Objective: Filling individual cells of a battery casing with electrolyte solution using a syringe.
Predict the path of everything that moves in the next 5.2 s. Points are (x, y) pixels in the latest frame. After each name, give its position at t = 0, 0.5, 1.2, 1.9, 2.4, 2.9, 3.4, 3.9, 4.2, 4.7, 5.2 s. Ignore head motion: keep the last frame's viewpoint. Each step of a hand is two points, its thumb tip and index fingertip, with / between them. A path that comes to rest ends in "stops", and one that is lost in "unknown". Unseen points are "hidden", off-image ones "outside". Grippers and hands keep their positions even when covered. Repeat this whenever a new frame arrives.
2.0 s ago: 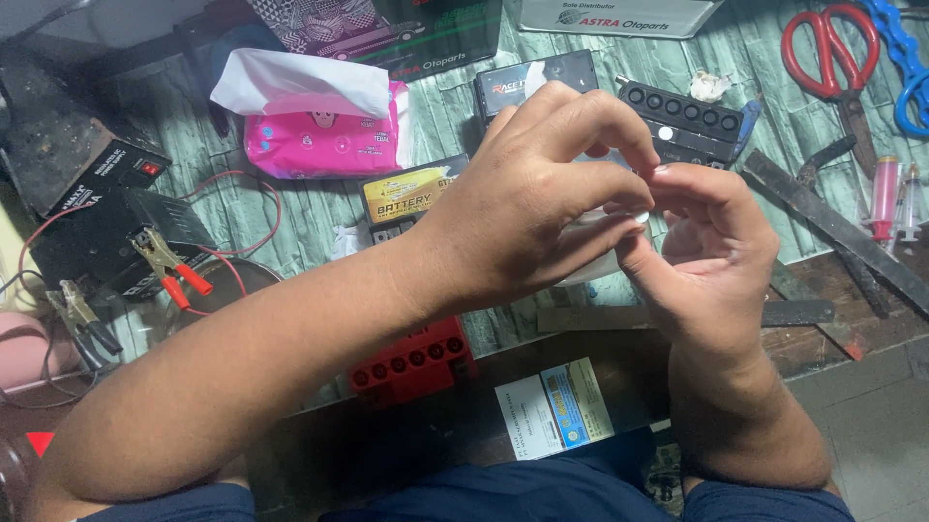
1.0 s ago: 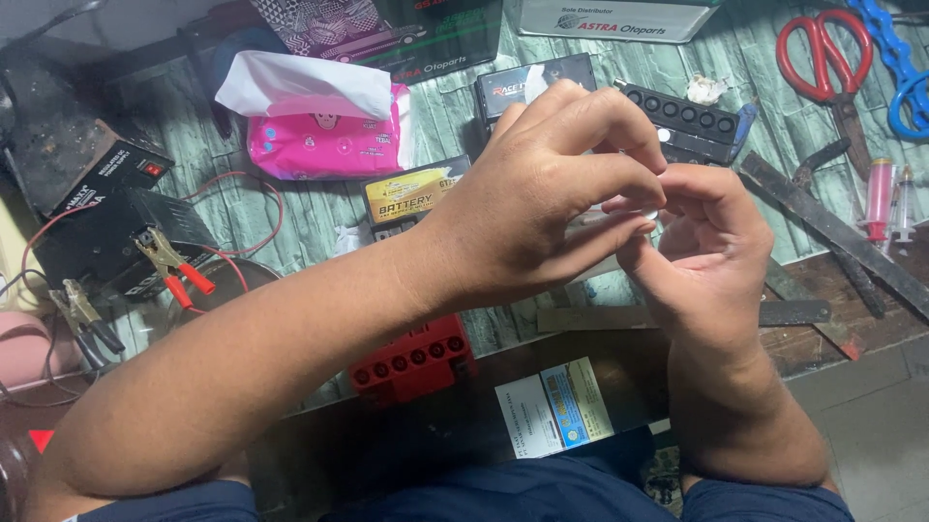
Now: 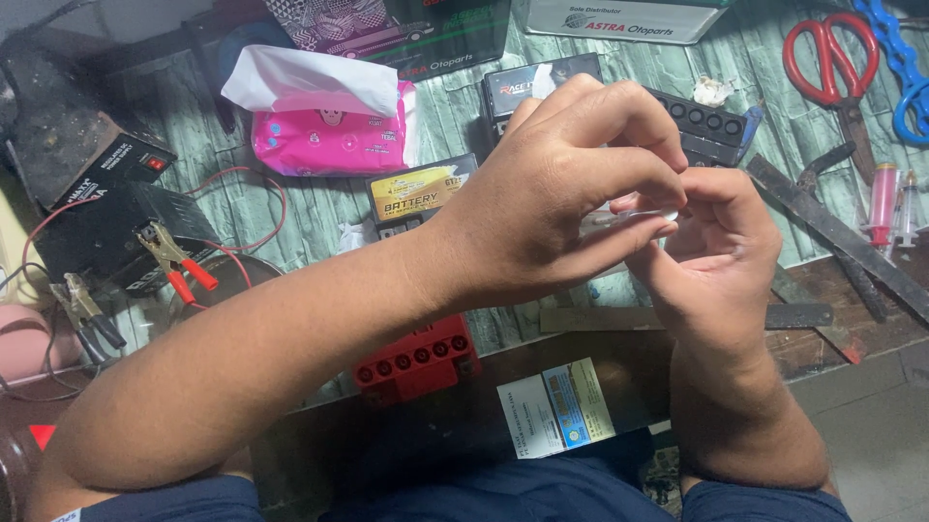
left hand: (664, 209)/(669, 209) (667, 201)/(672, 210) (676, 199)/(683, 211) (687, 196)/(702, 200) (685, 194)/(703, 200) (690, 196)/(705, 200) (696, 193)/(713, 198) (697, 191)/(715, 197) (710, 201)/(719, 198) (725, 210)/(722, 195) (732, 203)/(730, 196)
right hand: (621, 230)/(663, 196) (621, 232)/(668, 195) (618, 230)/(664, 201) (616, 226)/(665, 201) (616, 223)/(662, 198) (618, 216)/(661, 205) (618, 217)/(658, 202) (616, 216)/(654, 207) (618, 216)/(650, 207) (618, 216)/(648, 209) (614, 217)/(640, 213)

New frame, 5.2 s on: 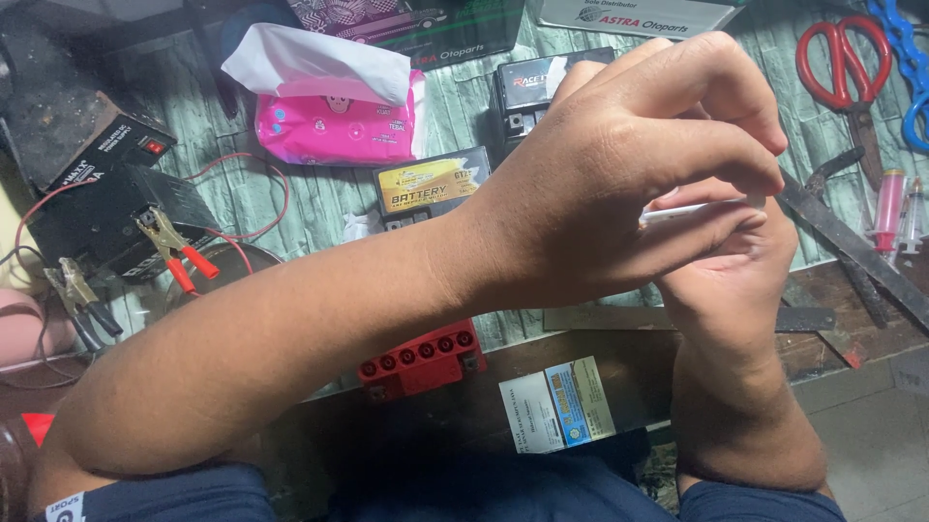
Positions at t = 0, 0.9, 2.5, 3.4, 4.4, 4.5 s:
clear syringe with white plunger: (665, 215) (669, 216) (708, 203) (730, 328) (468, 313) (466, 315)
left hand: (763, 204)/(763, 197) (768, 190)/(776, 197) (292, 401)/(280, 359) (390, 430)/(325, 318) (393, 401)/(371, 325) (392, 395)/(372, 324)
right hand: (628, 215)/(656, 212) (625, 228)/(660, 210) (676, 219)/(738, 178) (810, 315)/(772, 321) (454, 355)/(451, 331) (456, 360)/(489, 347)

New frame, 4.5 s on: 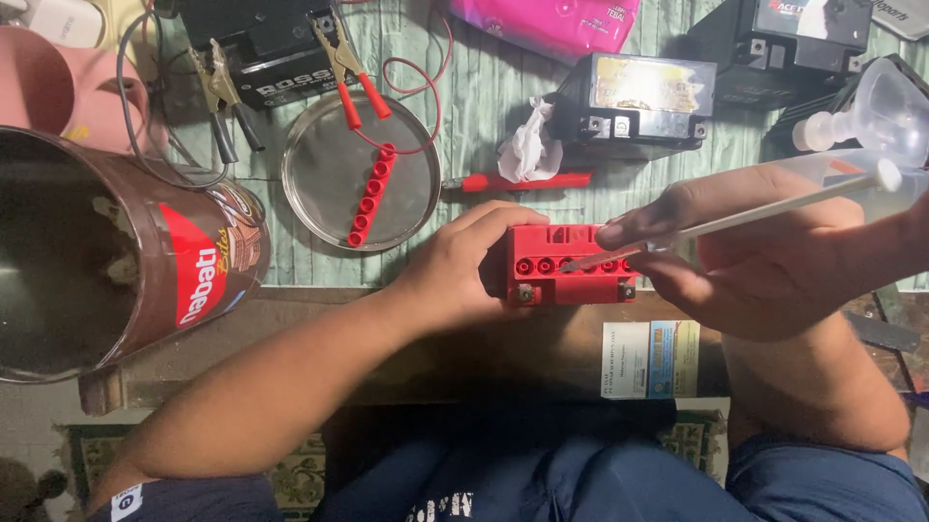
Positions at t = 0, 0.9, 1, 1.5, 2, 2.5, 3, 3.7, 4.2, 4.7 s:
clear syringe with white plunger: (685, 233) (659, 251) (653, 250) (646, 250) (640, 250) (611, 259) (607, 260) (599, 262) (594, 263) (583, 264)
right hand: (659, 276)/(697, 272) (624, 277)/(617, 226) (812, 214)/(657, 257) (802, 214)/(685, 258) (770, 231)/(614, 251) (727, 242)/(592, 251) (709, 246)/(592, 253) (680, 257)/(589, 255) (584, 288)/(611, 226) (571, 284)/(652, 252)

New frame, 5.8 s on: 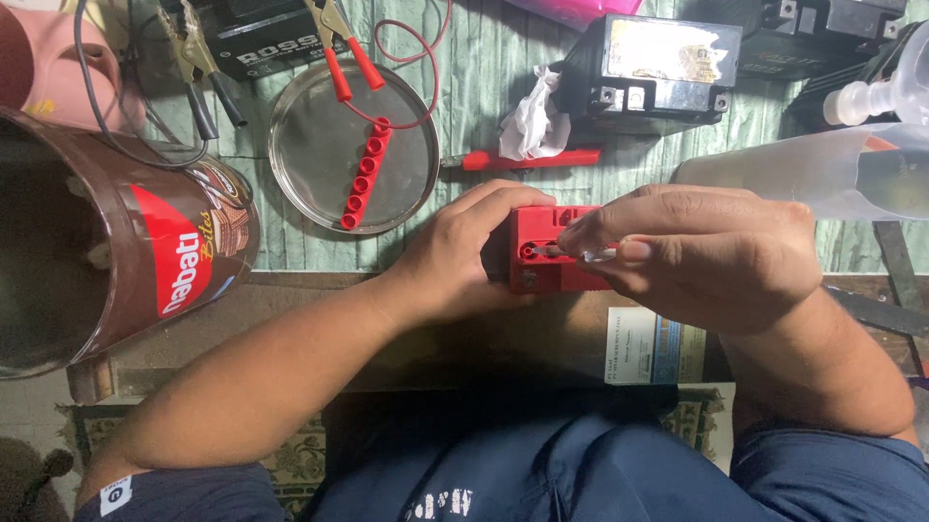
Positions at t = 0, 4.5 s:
red six-cell battery casing: (570, 251) (629, 320)
left hand: (548, 298)/(548, 204) (574, 362)/(596, 282)

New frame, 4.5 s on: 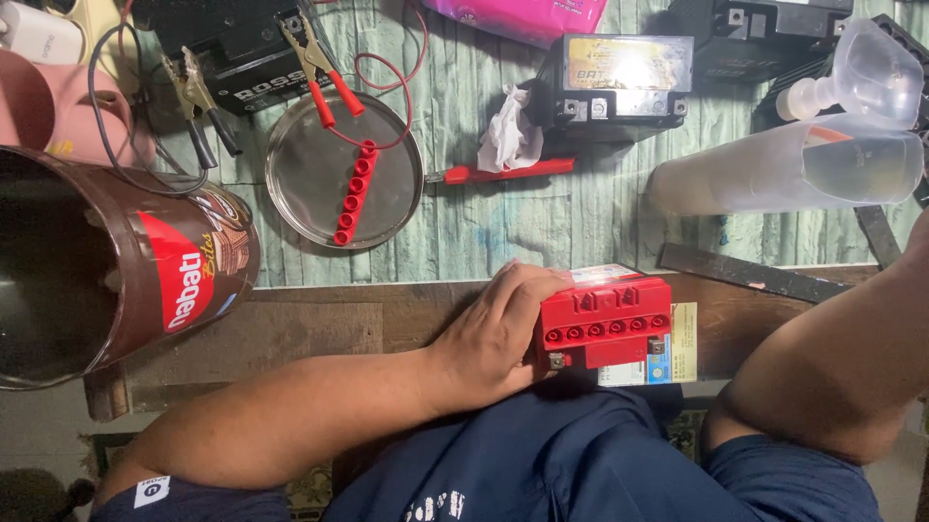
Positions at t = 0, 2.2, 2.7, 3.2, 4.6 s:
red six-cell battery casing: (605, 319) (538, 247) (538, 258) stops
left hand: (557, 363)/(571, 283) (500, 293)/(501, 210) (503, 300)/(512, 216) (503, 296)/(520, 214) outside

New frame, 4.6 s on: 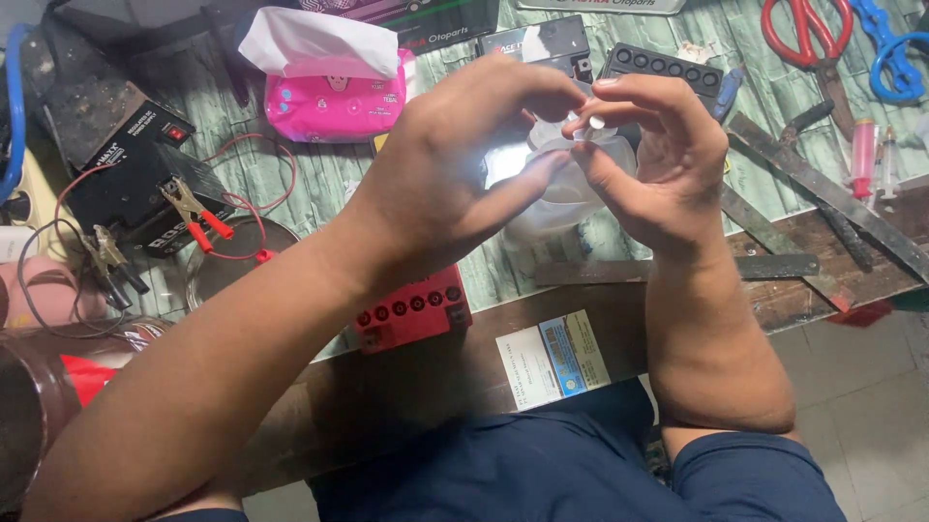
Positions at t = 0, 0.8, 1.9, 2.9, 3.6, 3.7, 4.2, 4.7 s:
clear syringe with white plunger: (588, 128) (597, 128) (600, 130) (606, 120) (610, 117) (609, 117) (614, 114) (617, 112)
left hand: (554, 154)/(580, 107) (605, 124)/(625, 54) (602, 126)/(627, 62) (608, 116)/(632, 51) (610, 108)/(636, 35) (611, 109)/(637, 40) (615, 104)/(643, 31) (616, 97)/(645, 25)
right hand: (572, 142)/(600, 90) (588, 156)/(622, 86) (588, 157)/(618, 100) (580, 152)/(609, 93) (580, 155)/(611, 95) (582, 157)/(613, 97) (582, 156)/(611, 102) (581, 156)/(610, 104)

